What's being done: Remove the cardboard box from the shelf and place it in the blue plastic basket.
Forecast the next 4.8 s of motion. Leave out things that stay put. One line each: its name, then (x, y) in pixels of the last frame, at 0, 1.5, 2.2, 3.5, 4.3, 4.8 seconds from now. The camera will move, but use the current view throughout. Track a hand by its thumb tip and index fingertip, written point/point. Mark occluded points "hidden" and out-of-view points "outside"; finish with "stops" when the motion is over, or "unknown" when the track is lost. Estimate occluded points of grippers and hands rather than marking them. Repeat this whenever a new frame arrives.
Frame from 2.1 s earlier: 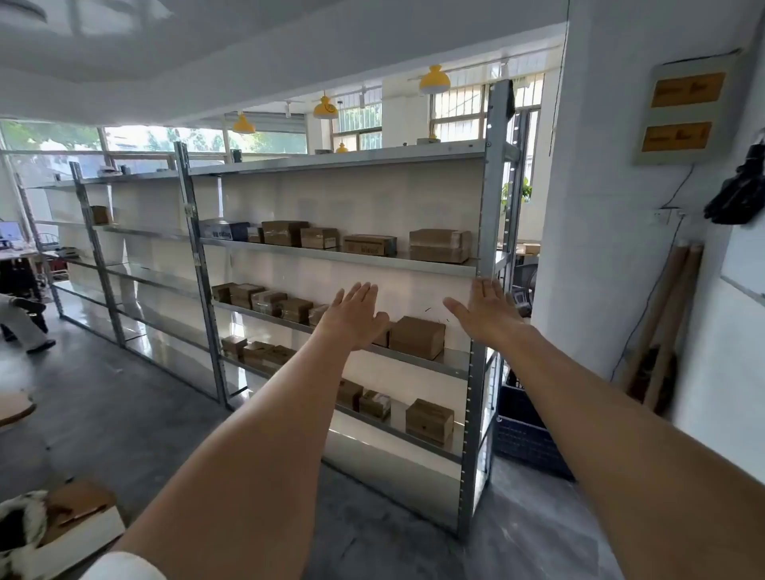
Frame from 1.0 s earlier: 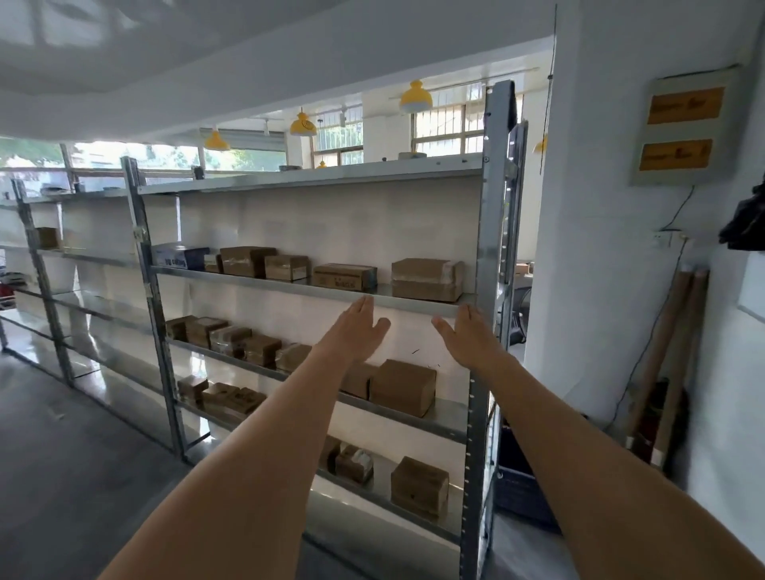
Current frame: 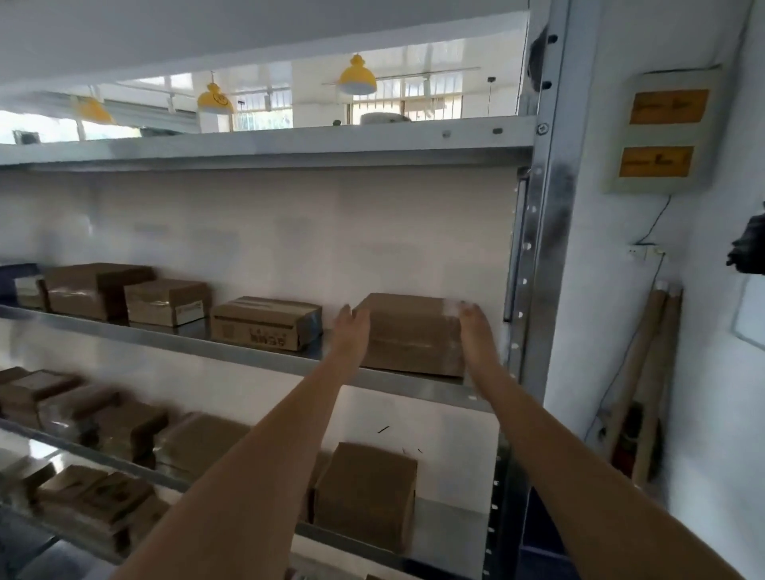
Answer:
brown box with clear tape and shipping label: (412, 334) (425, 305) (436, 339) (472, 351) (526, 356) (526, 356)
flat brown box with blue tape: (265, 323) (265, 323) (265, 323) (265, 323) (268, 323) (260, 299)
left hand: (363, 306)/(357, 308) (344, 288)/(354, 291) (364, 297)/(371, 314) (355, 292)/(367, 308) (221, 300)/(227, 301) (196, 280)/(220, 286)
right hand: (458, 299)/(457, 306) (449, 286)/(452, 289) (453, 311)/(458, 318) (443, 300)/(458, 312) (282, 311)/(309, 314) (288, 290)/(289, 289)

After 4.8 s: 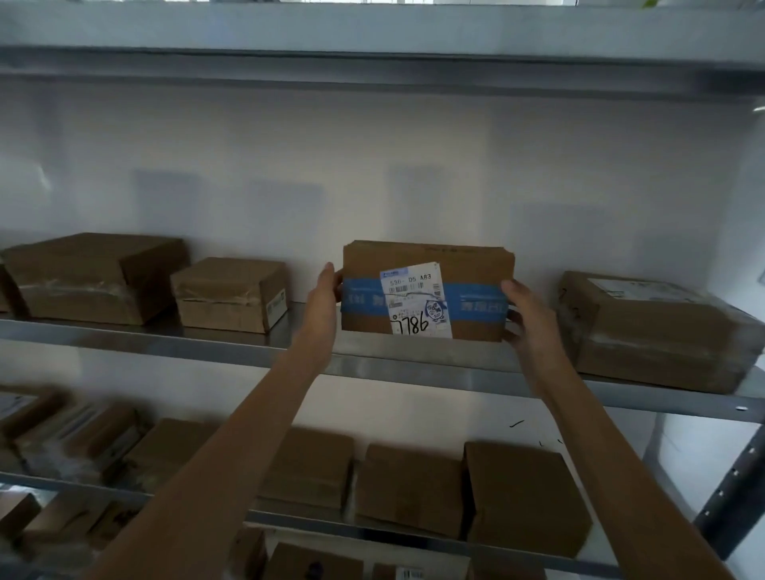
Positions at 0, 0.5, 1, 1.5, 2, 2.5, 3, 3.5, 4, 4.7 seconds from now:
flat brown box with blue tape: (427, 292) (432, 301) (430, 324) (428, 323) (435, 324) (471, 324) stops
small brown box with handwritten number: (231, 294) (231, 294) (231, 294) (231, 294) (231, 294) (231, 294) (235, 276) (237, 277) (240, 280) (241, 288)
left hand: (329, 268)/(350, 273) (350, 274)/(371, 283) (367, 298)/(379, 318) (369, 293)/(380, 317) (369, 291)/(379, 317) (176, 245)/(174, 229) (170, 272)/(200, 270) (181, 273)/(207, 277) (194, 279)/(209, 278) (186, 273)/(207, 279)
right hand: (502, 284)/(491, 280) (501, 283)/(494, 301) (482, 304)/(480, 316) (479, 305)/(487, 308) (482, 308)/(489, 311) (260, 268)/(302, 248) (267, 276)/(268, 280) (279, 273)/(266, 282) (265, 287)/(273, 295) (260, 267)/(270, 305)

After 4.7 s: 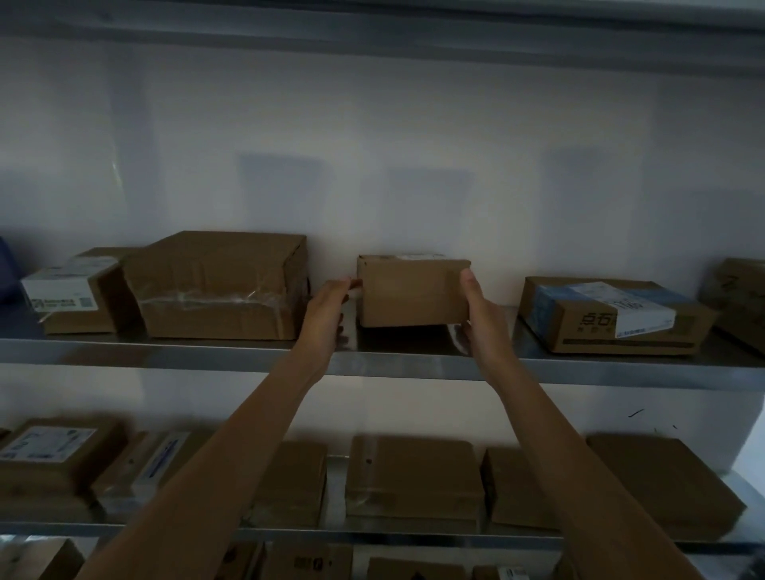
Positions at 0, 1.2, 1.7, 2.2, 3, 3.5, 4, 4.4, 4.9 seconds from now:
small brown box with handwritten number: (414, 291) (397, 296) stops
large brown box with white handwritten note: (219, 285) (219, 285) (233, 284) (241, 282) (235, 250) (218, 231) (207, 239) (254, 248) (508, 276)
left hand: (348, 275)/(360, 281) (352, 286)/(345, 264) (150, 265)/(126, 234) (135, 278)/(143, 258) (114, 249)/(128, 233) (118, 244)/(128, 220) (103, 237)/(134, 221) (154, 245)/(177, 222) (410, 261)/(415, 227)
right hand: (465, 265)/(442, 308) (473, 268)/(481, 282) (242, 273)/(284, 261) (263, 273)/(286, 269) (252, 238)/(256, 241) (163, 286)/(245, 281) (181, 258)/(240, 227) (223, 268)/(289, 241) (510, 315)/(572, 292)

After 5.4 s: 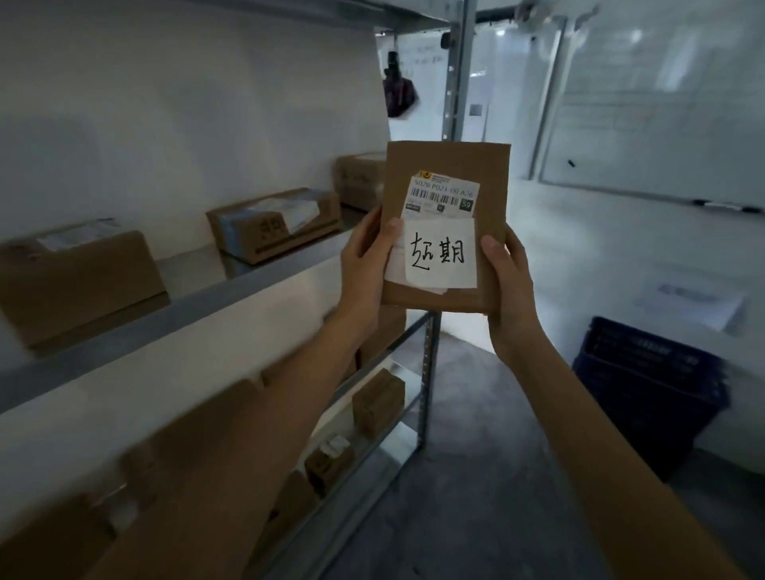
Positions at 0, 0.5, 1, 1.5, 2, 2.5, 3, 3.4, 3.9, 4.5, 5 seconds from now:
large brown box with white handwritten note: (445, 226) (550, 285) (631, 290) (687, 303) (682, 293) (676, 301) (650, 319) (619, 344) (602, 359) (604, 352) (604, 352)
left hand: (400, 224)/(393, 208) (517, 265)/(522, 265) (601, 272)/(603, 273) (662, 289)/(659, 290) (659, 283)/(654, 285) (655, 292)/(650, 294) (638, 319)/(630, 318) (611, 347)/(596, 341) (590, 359)/(582, 352) (609, 320)/(604, 320) (595, 219)/(579, 210)
right hand: (477, 243)/(491, 230) (576, 291)/(585, 302) (654, 290)/(649, 308) (720, 308)/(708, 314) (710, 295)/(707, 301) (695, 306)/(691, 314) (666, 326)/(662, 330) (632, 352)/(628, 356) (613, 366)/(610, 369) (635, 317)/(638, 320) (600, 216)/(597, 210)

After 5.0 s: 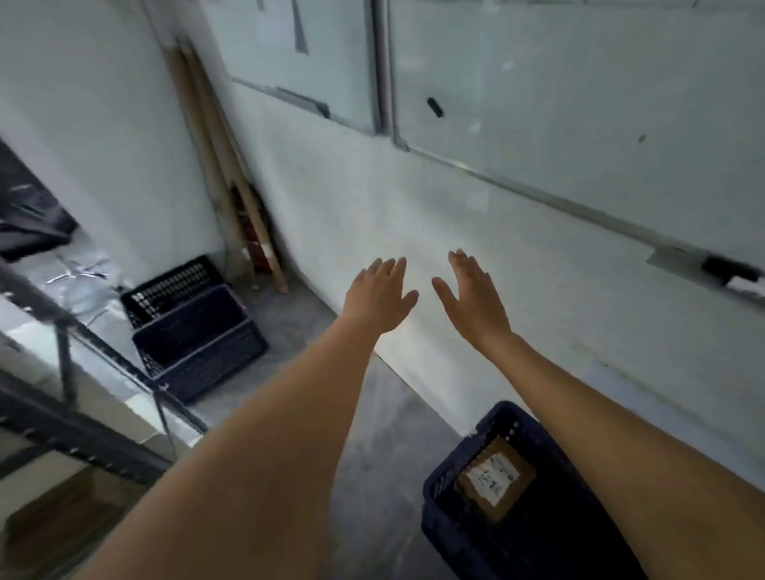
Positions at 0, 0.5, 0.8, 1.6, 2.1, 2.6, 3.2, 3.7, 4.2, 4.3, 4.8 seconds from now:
left hand: (416, 286)/(398, 253) outside unknown
right hand: (436, 277)/(452, 253) outside unknown

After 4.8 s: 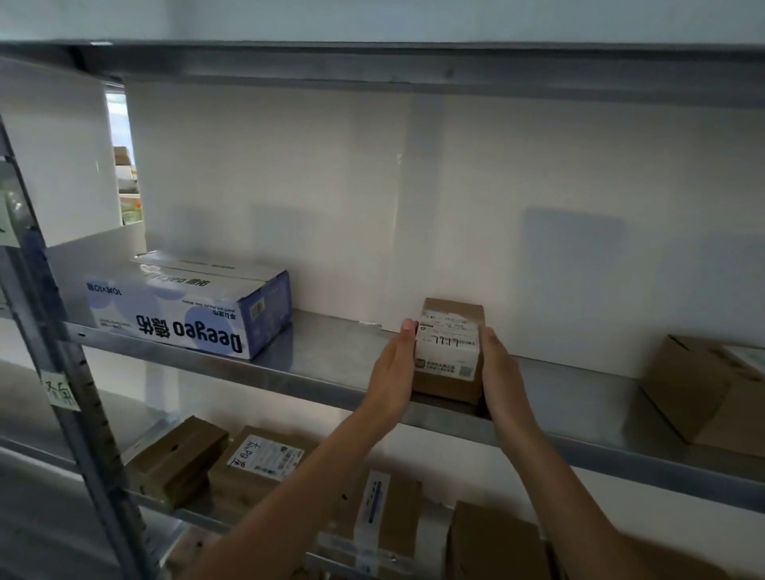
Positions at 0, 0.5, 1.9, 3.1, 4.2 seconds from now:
white and blue Deeyeo carton: (191, 305) (191, 305) (201, 294) (219, 310) outside
left hand: (410, 316)/(437, 325) (419, 312)/(428, 327) (76, 265)/(112, 271) (101, 270)/(134, 274) (636, 450)/(672, 473)
right hand: (488, 323)/(454, 331) (507, 323)/(476, 345) (241, 293)/(264, 282) (249, 325)/(281, 307) unknown

